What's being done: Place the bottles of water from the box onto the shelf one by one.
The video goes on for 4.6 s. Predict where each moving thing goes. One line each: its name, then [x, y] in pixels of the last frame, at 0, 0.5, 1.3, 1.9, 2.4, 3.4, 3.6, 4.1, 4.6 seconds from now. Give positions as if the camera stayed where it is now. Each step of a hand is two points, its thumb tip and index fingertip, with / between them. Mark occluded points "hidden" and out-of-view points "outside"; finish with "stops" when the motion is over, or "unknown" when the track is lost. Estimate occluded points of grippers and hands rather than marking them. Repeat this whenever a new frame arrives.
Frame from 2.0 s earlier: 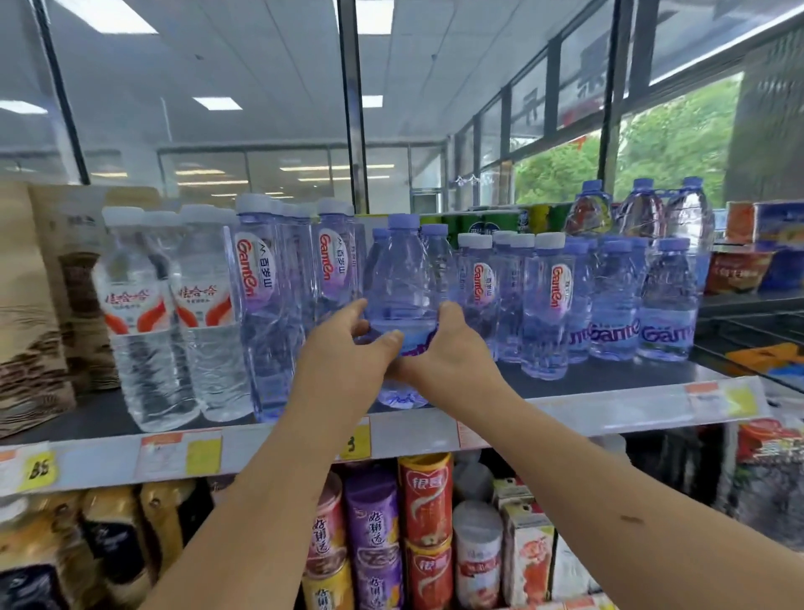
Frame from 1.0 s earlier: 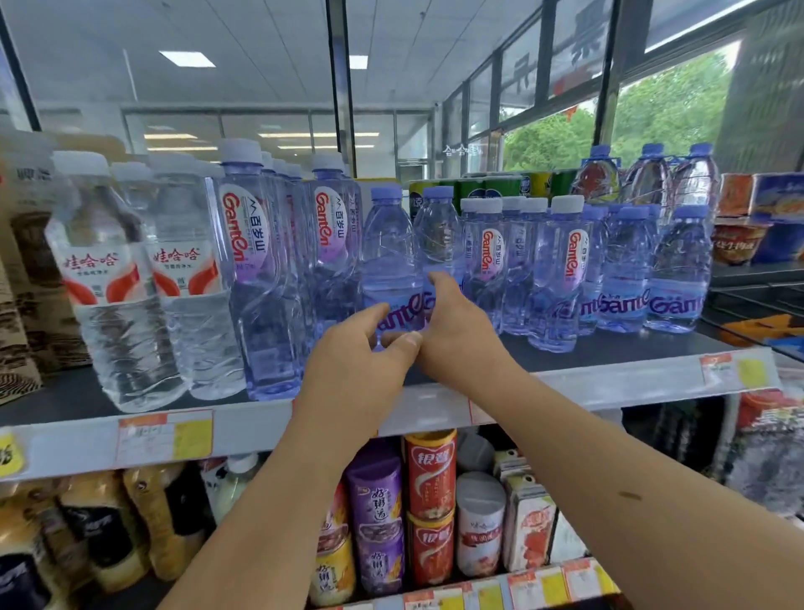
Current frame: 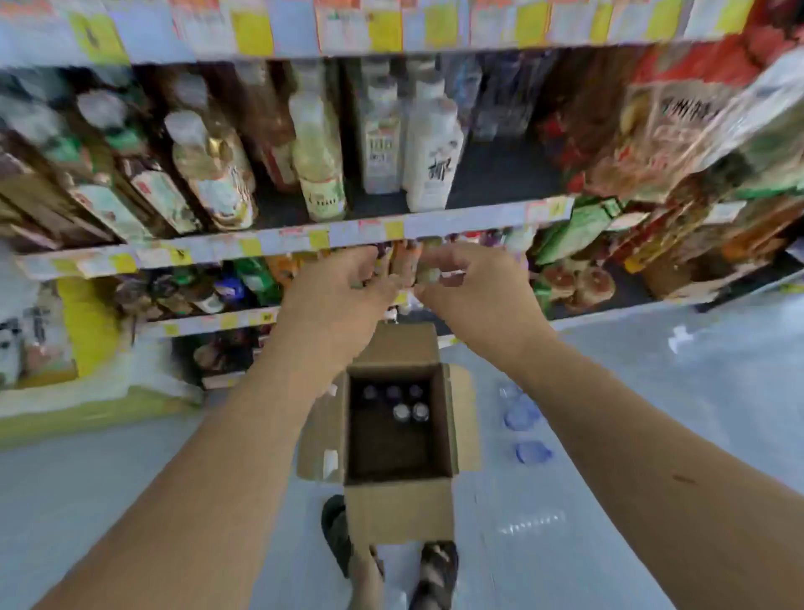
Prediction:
white-capped Ganten water bottle: [401, 413] [401, 413] [395, 409] [408, 338] hidden hidden hidden hidden hidden
left hand: [400, 268]/[384, 244] [368, 400]/[362, 383] [391, 413]/[384, 397] [417, 371]/[402, 294] unknown
right hand: [419, 282]/[418, 258] [399, 406]/[399, 397] [397, 410]/[397, 402] [427, 327]/[430, 307] unknown

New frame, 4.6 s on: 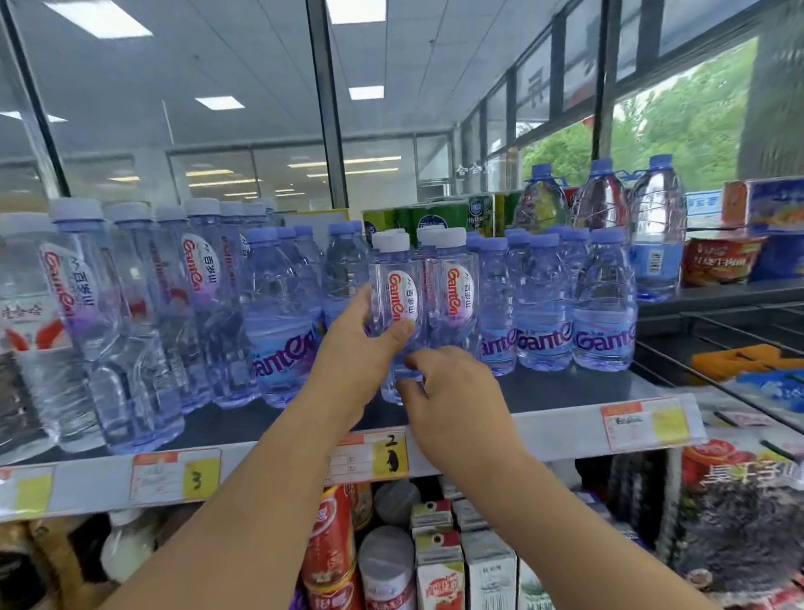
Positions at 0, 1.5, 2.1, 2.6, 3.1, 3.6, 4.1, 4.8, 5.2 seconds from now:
left hand: [423, 315]/[384, 278] outside outside outside outside unknown
right hand: [403, 376]/[406, 373] outside outside outside outside unknown

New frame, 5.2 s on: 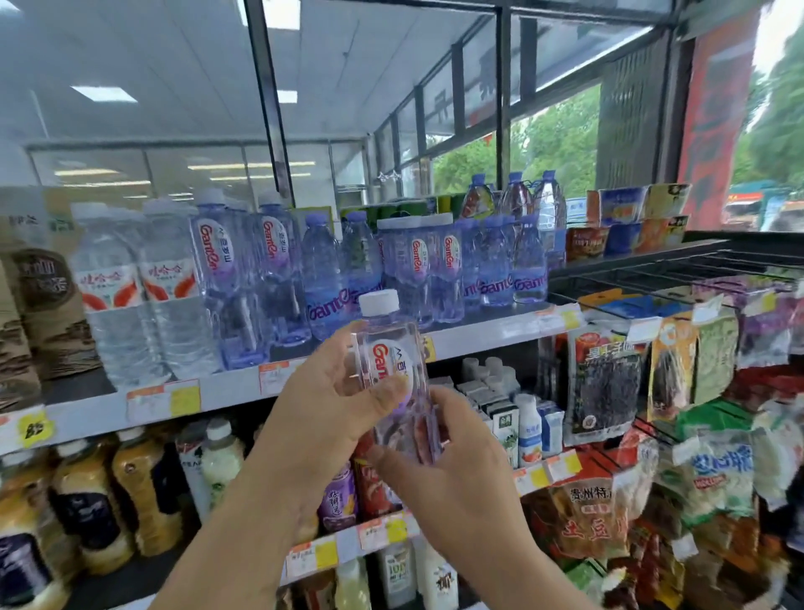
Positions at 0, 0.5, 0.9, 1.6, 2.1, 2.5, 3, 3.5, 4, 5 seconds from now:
white-capped Ganten water bottle: [394, 390] [457, 268] [450, 269] [462, 270] stops
left hand: [409, 383]/[388, 331] [477, 274]/[454, 250] [439, 289]/[418, 268] [450, 301]/[437, 282] [456, 300]/[441, 284] [462, 329]/[449, 307] outside outside outside outside
right hand: [368, 446]/[401, 406] [447, 294]/[456, 283] [440, 292]/[457, 288] [454, 299]/[463, 289] [460, 300]/[472, 297] [475, 327]/[484, 301] outside outside outside outside

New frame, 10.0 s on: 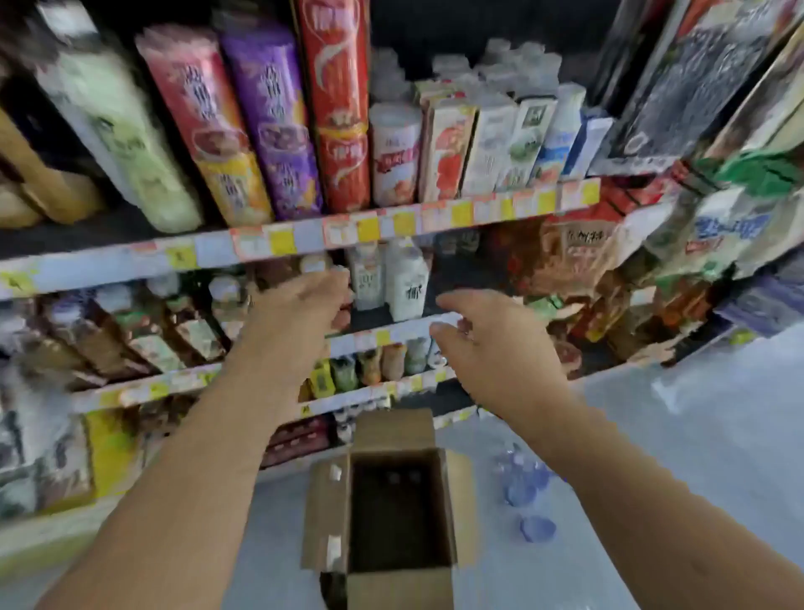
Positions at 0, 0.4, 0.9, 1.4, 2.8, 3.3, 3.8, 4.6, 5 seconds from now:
blue-capped Ganten water bottle: [393, 479] [393, 479] [393, 479] [388, 477] hidden hidden hidden outside outside
left hand: [344, 264]/[357, 272] [374, 462]/[375, 453] [386, 516]/[383, 495] [392, 513]/[389, 488] [751, 301]/outside [757, 126]/outside outside [620, 40]/outside unknown
right hand: [436, 317]/[434, 293] [420, 498]/[419, 480] [394, 491]/[397, 473] [392, 478]/[394, 473] [514, 122]/outside [632, 9]/outside outside outside outside

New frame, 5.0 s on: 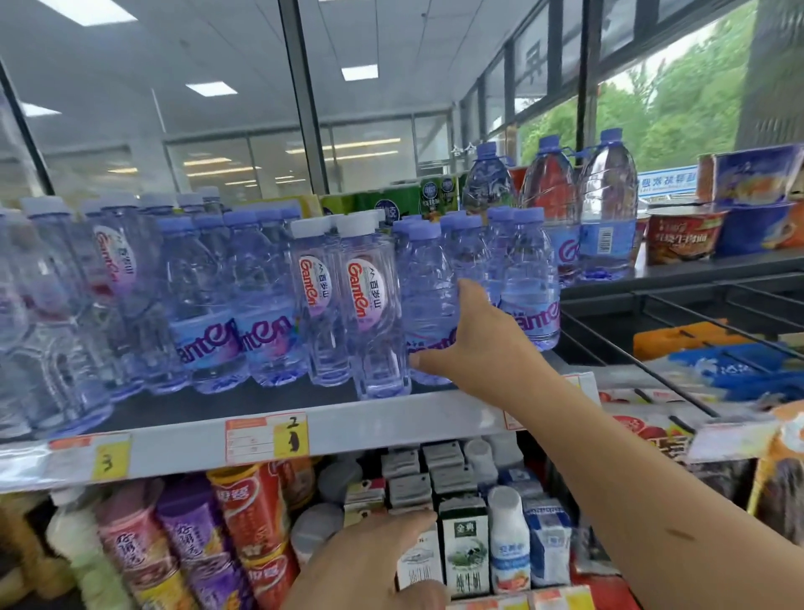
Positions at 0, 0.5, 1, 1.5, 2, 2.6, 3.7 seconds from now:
blue-capped Ganten water bottle: [431, 304] [412, 319] hidden hidden hidden hidden hidden
right hand: [410, 357]/[451, 285] [400, 400]/[433, 332] outside outside outside outside unknown

